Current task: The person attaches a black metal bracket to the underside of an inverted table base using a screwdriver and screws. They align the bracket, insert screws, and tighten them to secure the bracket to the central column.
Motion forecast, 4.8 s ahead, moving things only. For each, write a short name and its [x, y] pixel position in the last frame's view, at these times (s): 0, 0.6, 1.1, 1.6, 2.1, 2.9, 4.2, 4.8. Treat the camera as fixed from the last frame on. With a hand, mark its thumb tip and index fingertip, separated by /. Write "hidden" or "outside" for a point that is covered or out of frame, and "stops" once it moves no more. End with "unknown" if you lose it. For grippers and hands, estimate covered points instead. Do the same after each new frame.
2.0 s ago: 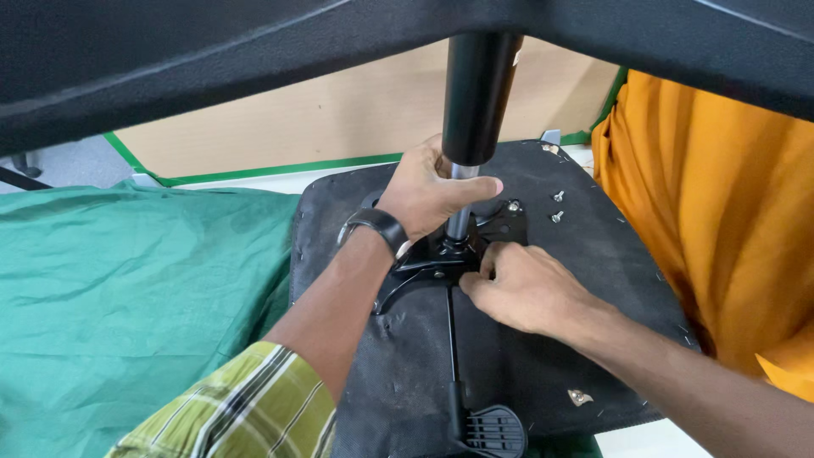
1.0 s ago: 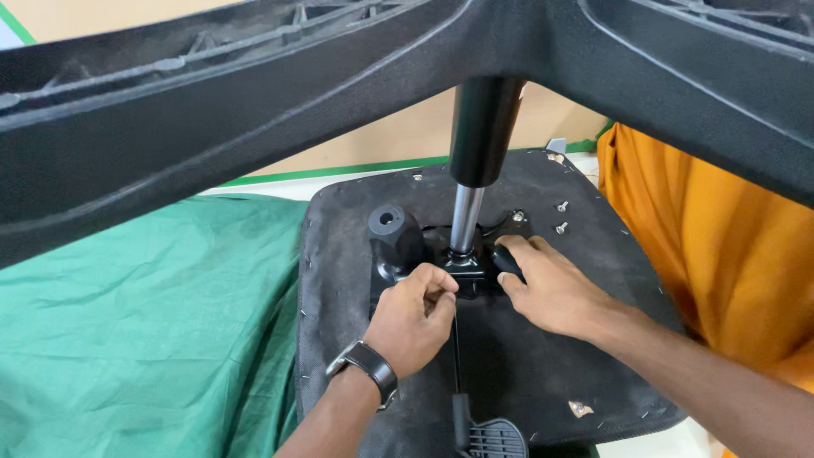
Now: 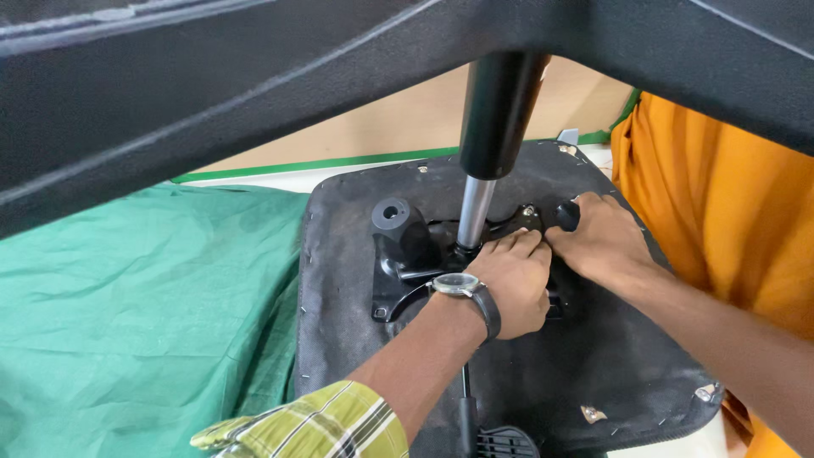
black-handled screwdriver: [568, 216] [574, 198] [610, 245] [570, 235] [574, 264] [624, 306] [636, 326] [649, 329]
left hand: [542, 295]/[541, 248] [546, 301]/[536, 250] [546, 306]/[539, 263] [551, 316]/[545, 276] [542, 328]/[539, 309] [452, 301]/[449, 291] [532, 346]/[515, 333] [523, 353]/[512, 332]
right hand: [551, 234]/[584, 208] [558, 210]/[596, 185] [560, 213]/[587, 202] [556, 246]/[578, 232] [564, 279]/[576, 257] [560, 271]/[567, 260] [571, 294]/[569, 278] [574, 295]/[576, 297]

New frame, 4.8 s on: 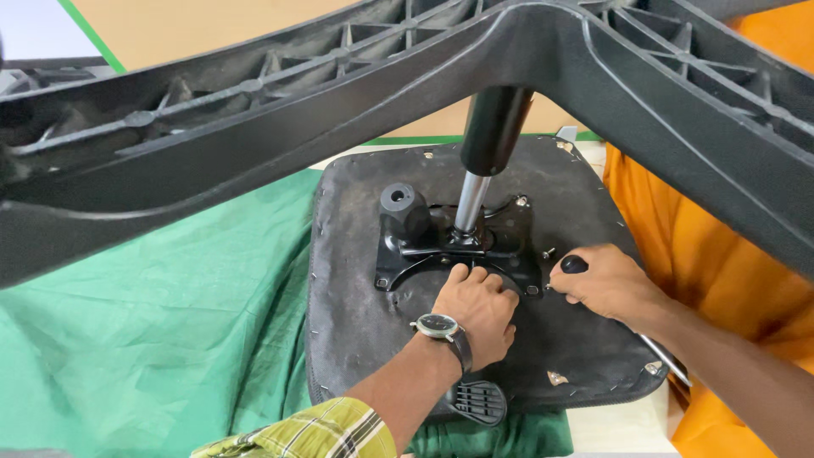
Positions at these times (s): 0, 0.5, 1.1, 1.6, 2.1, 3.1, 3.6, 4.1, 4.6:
black-handled screwdriver: [621, 316] [625, 320] [636, 328] [632, 325] [631, 328] [624, 330] stops
small silver screw: [548, 288] [553, 286] [573, 283] [573, 281] [563, 285] stops
left hand: [507, 331]/[499, 312] [508, 338]/[507, 316] [513, 344]/[526, 296] [516, 324]/[516, 311] [476, 280]/[455, 309] [483, 277]/[475, 303] [475, 272]/[465, 298] [481, 275]/[475, 300] [483, 275]/[475, 300]
right hand: [557, 282]/[559, 285] [560, 282]/[555, 285] [579, 277]/[580, 286] [580, 272]/[589, 252] [561, 271]/[566, 281] [568, 276]/[578, 262] [570, 275]/[576, 262] [567, 275]/[576, 262] [562, 281]/[560, 280]

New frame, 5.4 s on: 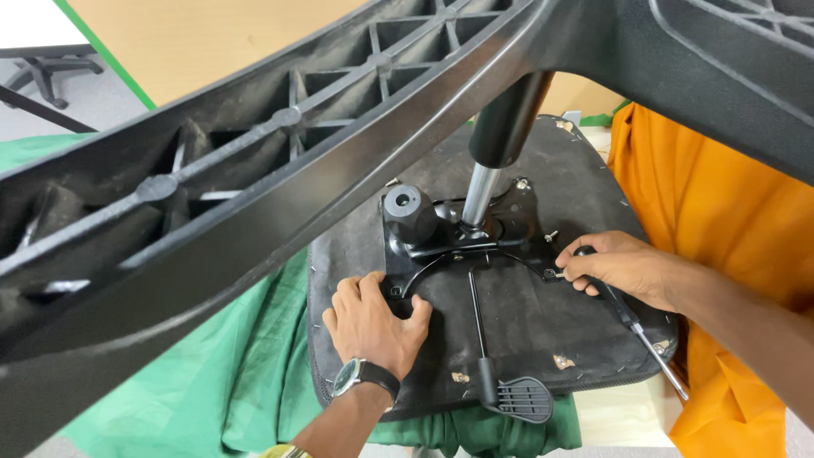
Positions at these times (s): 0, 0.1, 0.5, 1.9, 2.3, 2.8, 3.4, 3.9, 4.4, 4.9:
left hand: [416, 301]/[381, 277] [416, 298]/[382, 276] [405, 302]/[382, 274] [406, 300]/[385, 272] [405, 298]/[386, 273] [406, 300]/[386, 275] [450, 271]/[439, 266] [547, 297]/[546, 283] [538, 283]/[543, 272] [539, 284]/[545, 269]

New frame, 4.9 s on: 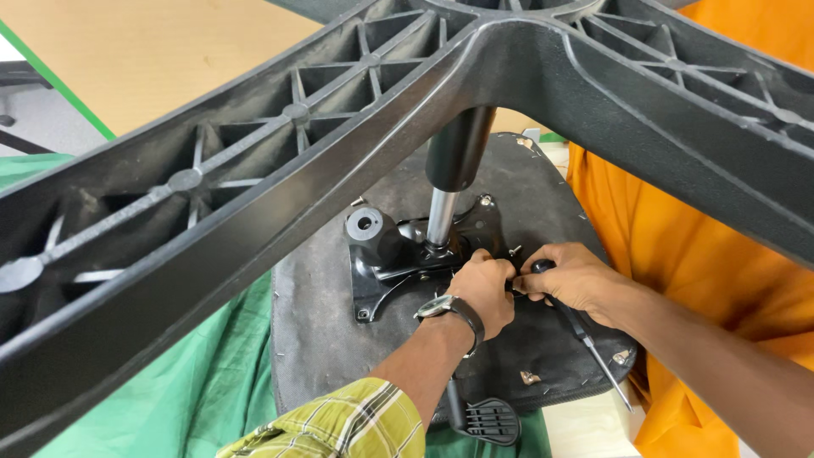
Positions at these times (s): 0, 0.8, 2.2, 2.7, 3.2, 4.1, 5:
black-handled screwdriver: [579, 329] [584, 327] [592, 315] [581, 301] [578, 296] [572, 297] [572, 301]
left hand: [505, 299]/[511, 284] [500, 302]/[506, 282] [489, 278]/[498, 272] [508, 336]/[510, 322] [508, 346]/[510, 324] [517, 288]/[517, 281] [516, 291]/[517, 295]
right hand: [516, 287]/[522, 279] [514, 286]/[519, 277] [530, 260]/[535, 258] [530, 272]/[529, 259] [538, 261]/[531, 248] [533, 256]/[525, 247] [534, 265]/[523, 255]

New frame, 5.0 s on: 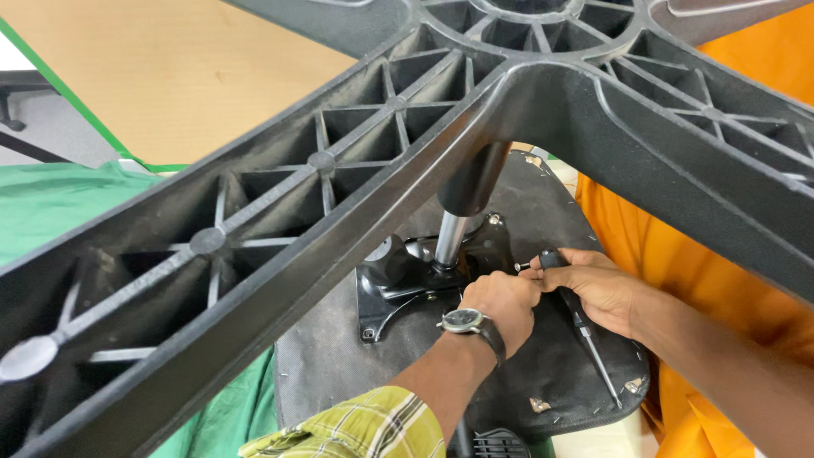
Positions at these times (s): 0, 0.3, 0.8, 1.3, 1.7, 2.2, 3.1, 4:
left hand: [523, 310]/[524, 314] [525, 313]/[526, 309] [531, 317]/[526, 320] [528, 327]/[527, 328] [531, 315]/[522, 315] [529, 317]/[541, 315] [539, 318]/[532, 312] [525, 329]/[529, 320]

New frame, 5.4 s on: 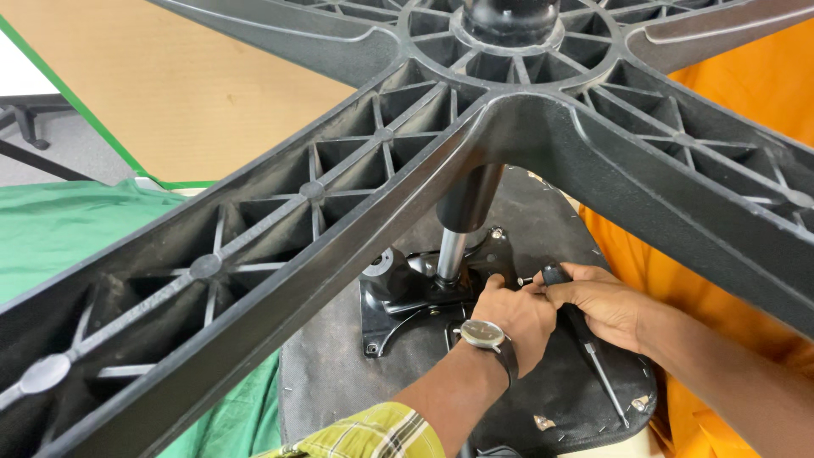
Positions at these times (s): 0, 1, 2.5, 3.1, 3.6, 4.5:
black-handled screwdriver: [585, 337] [581, 336] [581, 334] [571, 307] [545, 250] [543, 257]
right hand: [544, 299]/[534, 287] [544, 300]/[530, 285] [541, 296]/[529, 283] [527, 270]/[544, 266] [521, 232]/[540, 189] [522, 248]/[541, 219]

